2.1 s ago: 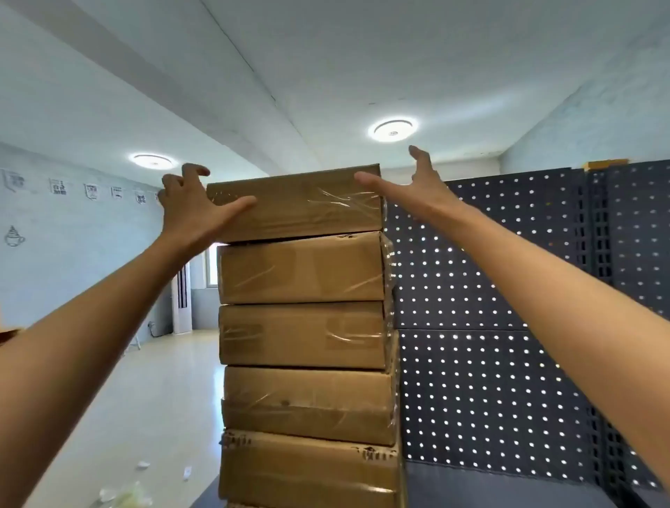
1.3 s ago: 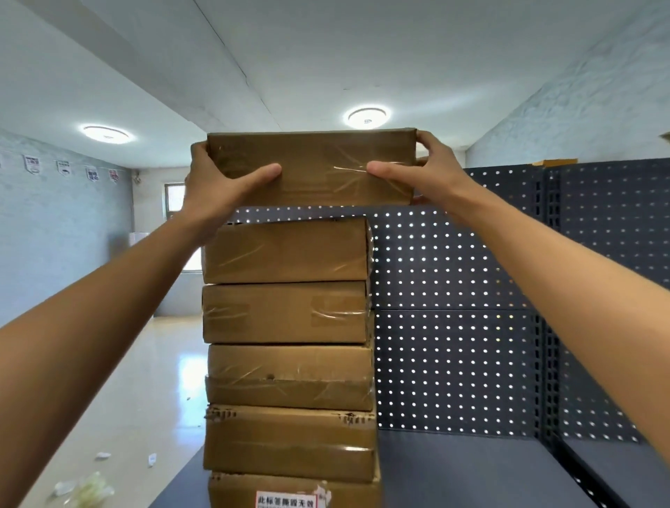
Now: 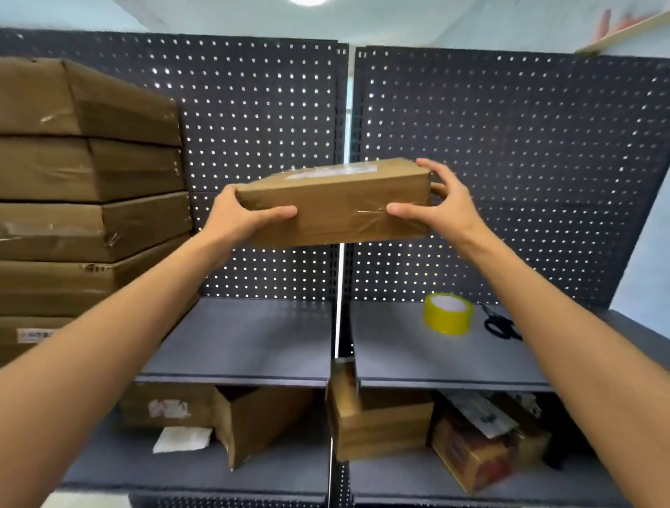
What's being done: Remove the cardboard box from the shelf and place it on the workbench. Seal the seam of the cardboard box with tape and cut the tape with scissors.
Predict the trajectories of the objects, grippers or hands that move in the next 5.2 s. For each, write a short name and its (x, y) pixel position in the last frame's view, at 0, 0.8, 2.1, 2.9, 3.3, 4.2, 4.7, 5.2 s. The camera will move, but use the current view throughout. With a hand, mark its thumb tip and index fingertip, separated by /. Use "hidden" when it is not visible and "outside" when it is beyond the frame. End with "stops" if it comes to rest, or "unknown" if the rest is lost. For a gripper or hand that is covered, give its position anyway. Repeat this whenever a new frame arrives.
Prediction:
cardboard box with white shipping label: (333, 204) (360, 315) stops
left hand: (293, 209)/(255, 186) (326, 337)/(297, 303) (428, 311)/(430, 310) (428, 308)/(427, 314) (428, 308)/(431, 317) (430, 305)/(432, 312) (450, 293)/(447, 288) (460, 320)/(456, 302)
right hand: (390, 207)/(414, 159) (402, 346)/(417, 304) (432, 310)/(438, 333) (430, 310)/(438, 336) (429, 309)/(435, 336) (430, 307)/(439, 339) (469, 316)/(473, 305) (465, 321)/(477, 304)

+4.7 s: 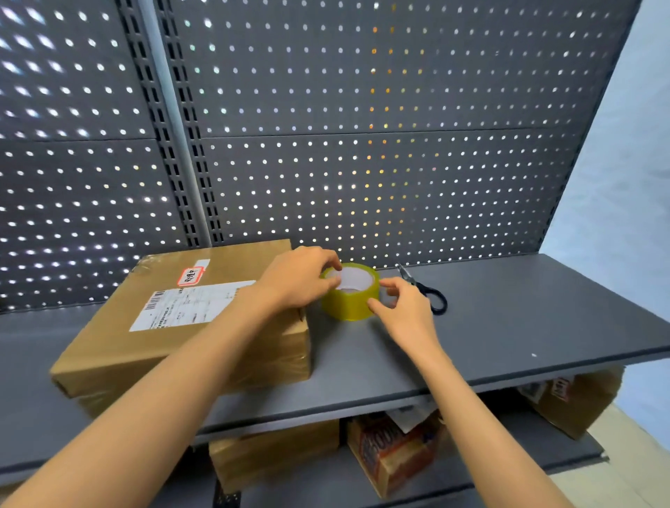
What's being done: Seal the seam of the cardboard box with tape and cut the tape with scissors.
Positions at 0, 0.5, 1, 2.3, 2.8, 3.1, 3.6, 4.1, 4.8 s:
yellow roll of clear packing tape: (350, 290) (355, 291) (351, 289) (326, 239) (313, 250) (314, 256) (283, 254) (290, 248) (282, 257)
black-handled scissors: (424, 293) (424, 293) (411, 289) (412, 303) stops
left hand: (340, 272)/(341, 262) (361, 302)/(359, 277) (363, 308)/(363, 284) (348, 253)/(345, 241) (351, 262)/(336, 258) (358, 290)/(337, 237) (333, 284)/(318, 231) (319, 274)/(322, 236) (327, 279)/(320, 248)
right hand: (369, 298)/(378, 280) (369, 302)/(387, 274) (412, 293)/(409, 279) (340, 215)/(332, 191) (325, 251)/(331, 216) (333, 229)/(324, 204) (295, 263)/(300, 222) (308, 249)/(316, 218) (321, 236)/(315, 234)

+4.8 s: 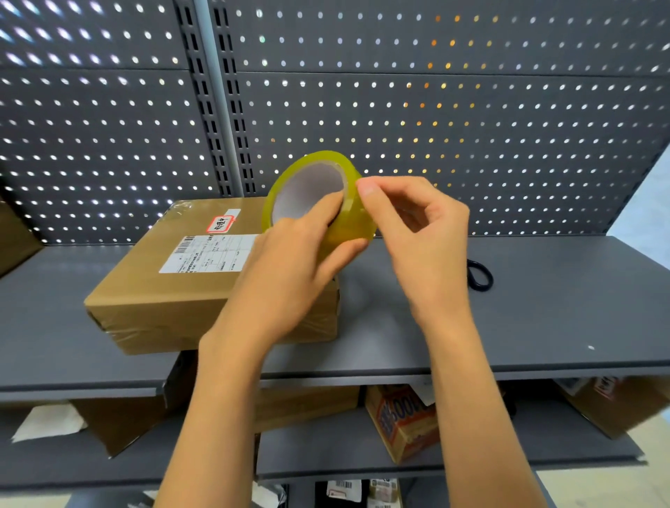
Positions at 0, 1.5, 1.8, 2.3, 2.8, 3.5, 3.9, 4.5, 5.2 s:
yellow roll of clear packing tape: (319, 206) (327, 247) (295, 226) (271, 278) (243, 213) (235, 239) (247, 243) stops
black-handled scissors: (477, 274) (477, 274) (477, 274) (477, 274) (477, 274) (477, 274) (477, 274) (449, 261) (380, 258)
left hand: (367, 236)/(362, 201) (374, 276)/(359, 246) (342, 213)/(312, 212) (302, 240)/(296, 236) (327, 201)/(266, 190) (314, 251)/(269, 243) (312, 266)/(278, 249) (311, 259)/(270, 251) (311, 255)/(272, 245)
right hand: (365, 185)/(359, 181) (363, 186)/(353, 191) (372, 152)/(359, 148) (342, 187)/(347, 177) (380, 200)/(385, 196) (345, 264)/(346, 266) (344, 268)/(349, 266) (455, 269)/(470, 267) (394, 259)/(408, 267)

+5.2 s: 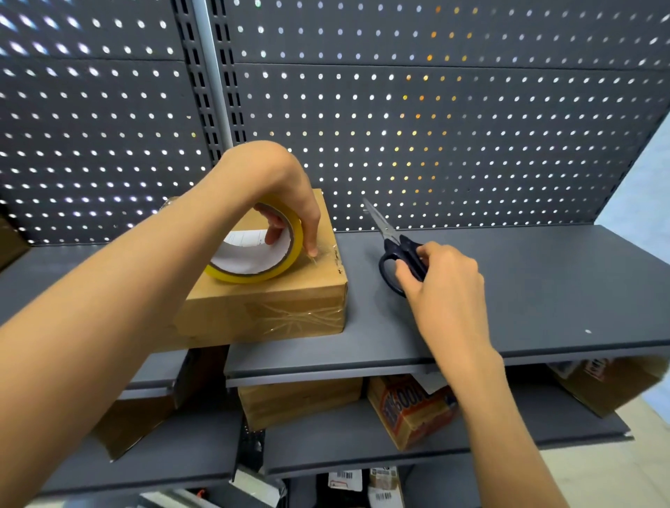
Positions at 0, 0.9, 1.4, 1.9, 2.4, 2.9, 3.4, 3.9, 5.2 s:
yellow roll of clear packing tape: (251, 241) (250, 236) (251, 237) (248, 237) (230, 238) (233, 239) (238, 221) (250, 237) (262, 271)
black-handled scissors: (398, 249) (377, 329) (333, 296) (330, 299) (411, 256) (416, 286) (436, 316) stops
left hand: (318, 249)/(277, 240) (320, 239)/(274, 240) (317, 233)/(276, 235) (309, 239)/(274, 236) (301, 223)/(260, 230) (306, 227)/(266, 233) (304, 163)/(251, 180) (281, 175)/(231, 242) (282, 225)/(251, 258)
right hand: (401, 251)/(414, 259) (362, 358)/(410, 326) (328, 320)/(371, 308) (344, 292)/(364, 286) (415, 262)/(438, 258) (427, 295)/(436, 304) (322, 218)/(307, 230) (297, 237)/(286, 215) (313, 255)/(301, 244)

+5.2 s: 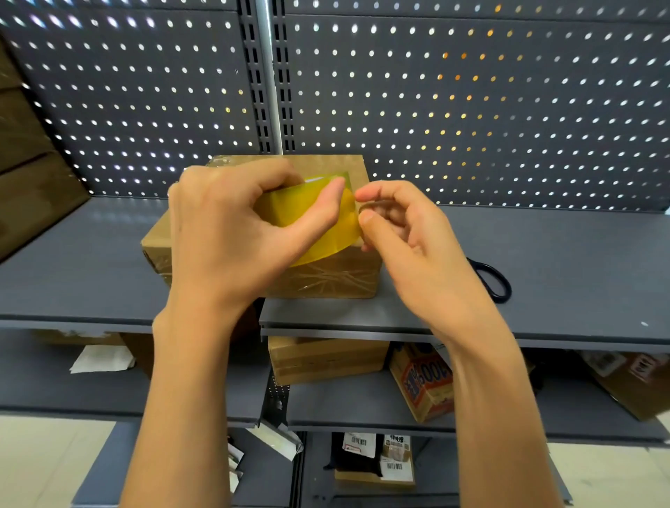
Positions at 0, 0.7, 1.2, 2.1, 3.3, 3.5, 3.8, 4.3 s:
yellow roll of clear packing tape: (306, 220) (303, 225) (293, 224) (283, 259) (257, 197) (260, 197) stops
black-handled scissors: (487, 279) (487, 279) (487, 279) (487, 279) (487, 279) (487, 279) (487, 279) (458, 259)
left hand: (331, 172)/(296, 207) (332, 192)/(297, 217) (326, 175)/(288, 217) (320, 215)/(307, 216) (338, 179)/(286, 176) (333, 180)/(284, 180) (333, 179)/(284, 178) (331, 175)/(281, 165)
right hand: (356, 210)/(347, 195) (347, 233)/(350, 247) (327, 204)/(366, 233) (432, 170)/(445, 213) (396, 234)/(404, 267) (390, 235)/(392, 265) (394, 243)/(404, 274) (466, 273)/(477, 280)

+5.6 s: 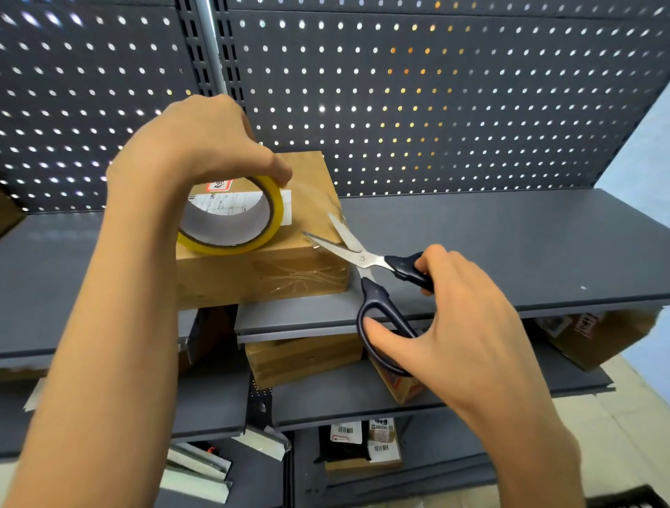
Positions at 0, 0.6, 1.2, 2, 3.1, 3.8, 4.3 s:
yellow roll of clear packing tape: (227, 207) (229, 208) (229, 208) (225, 208) (224, 206) (182, 219) (15, 243)
black-handled scissors: (380, 279) (358, 258) (350, 248) (328, 232) (413, 253) (431, 263) (431, 263)
left hand: (293, 174)/(242, 169) (290, 173)/(244, 165) (291, 172)/(237, 170) (287, 169)/(235, 168) (287, 174)/(240, 169) (249, 202)/(199, 209) (53, 249)/(32, 237)
right hand: (367, 307)/(410, 283) (350, 272)/(384, 265) (341, 263)/(367, 254) (322, 242)/(344, 223) (410, 257)/(431, 267) (337, 181)/(347, 188) (187, 182)/(204, 187)

